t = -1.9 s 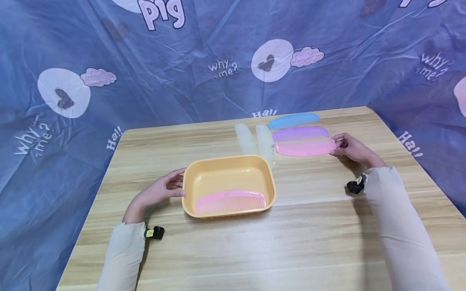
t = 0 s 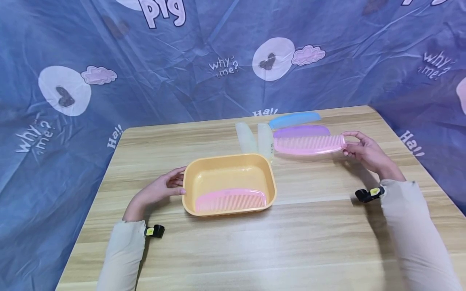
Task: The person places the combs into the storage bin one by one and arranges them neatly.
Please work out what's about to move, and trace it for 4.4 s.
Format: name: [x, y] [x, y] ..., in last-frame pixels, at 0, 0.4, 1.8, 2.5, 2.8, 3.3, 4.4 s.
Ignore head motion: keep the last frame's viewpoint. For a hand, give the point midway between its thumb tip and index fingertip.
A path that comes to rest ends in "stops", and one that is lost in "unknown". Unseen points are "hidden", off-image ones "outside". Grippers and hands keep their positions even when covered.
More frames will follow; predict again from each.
pink plastic comb: [309, 145] [304, 144] [247, 171] [239, 173] [234, 173] [230, 174] [229, 179]
right hand: [351, 141] [347, 139] [285, 161] [271, 165] [267, 165] [264, 166] [273, 158]

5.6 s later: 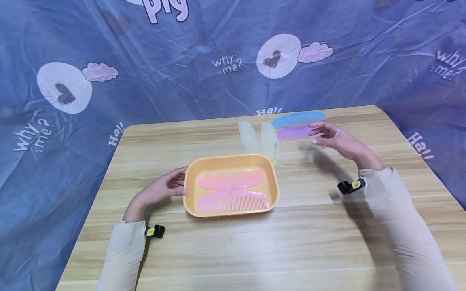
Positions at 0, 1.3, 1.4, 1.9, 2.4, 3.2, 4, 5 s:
right hand: [316, 134] [336, 132] [336, 132] [338, 132] [335, 132] [335, 132] [339, 135] [346, 137]

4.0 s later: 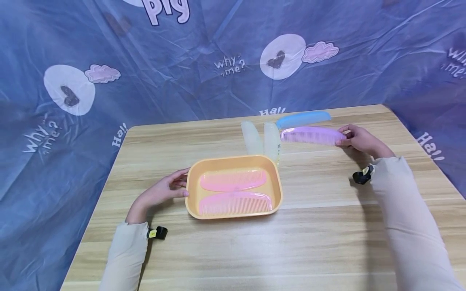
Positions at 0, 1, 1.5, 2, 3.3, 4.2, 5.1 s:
purple plastic comb: [313, 135] [315, 137] [314, 135] [311, 136] [280, 158] [254, 180] [244, 198]
right hand: [344, 137] [351, 139] [352, 140] [352, 141] [323, 158] [295, 178] [278, 194]

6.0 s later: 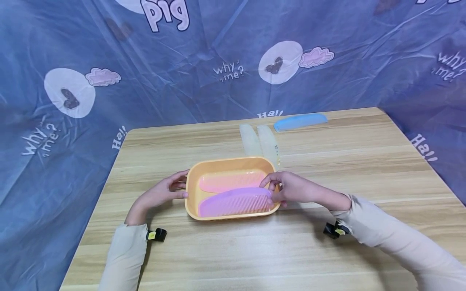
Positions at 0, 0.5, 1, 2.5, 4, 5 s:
right hand: [270, 198] [271, 199] [271, 201] [280, 181] [307, 121] [328, 90]

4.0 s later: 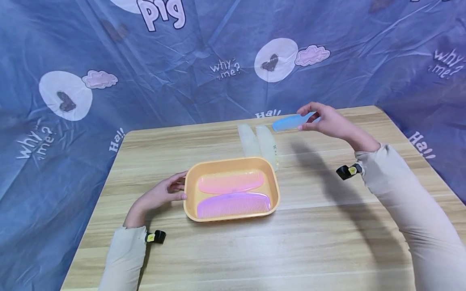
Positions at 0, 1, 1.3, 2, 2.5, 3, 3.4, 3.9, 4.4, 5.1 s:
right hand: [304, 120] [325, 89] [331, 87] [336, 98] [332, 106] [328, 114] stops

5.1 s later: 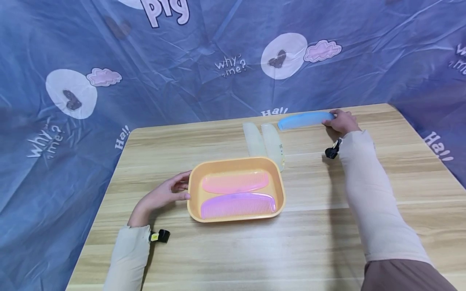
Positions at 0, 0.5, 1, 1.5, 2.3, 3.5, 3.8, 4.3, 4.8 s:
blue plastic comb: [307, 120] [307, 119] [308, 121] [305, 123] [307, 124] [301, 122] [291, 130] [273, 143] [258, 160]
right hand: [335, 114] [336, 117] [340, 122] [336, 122] [341, 122] [341, 126] [331, 134] [315, 145] [299, 159]

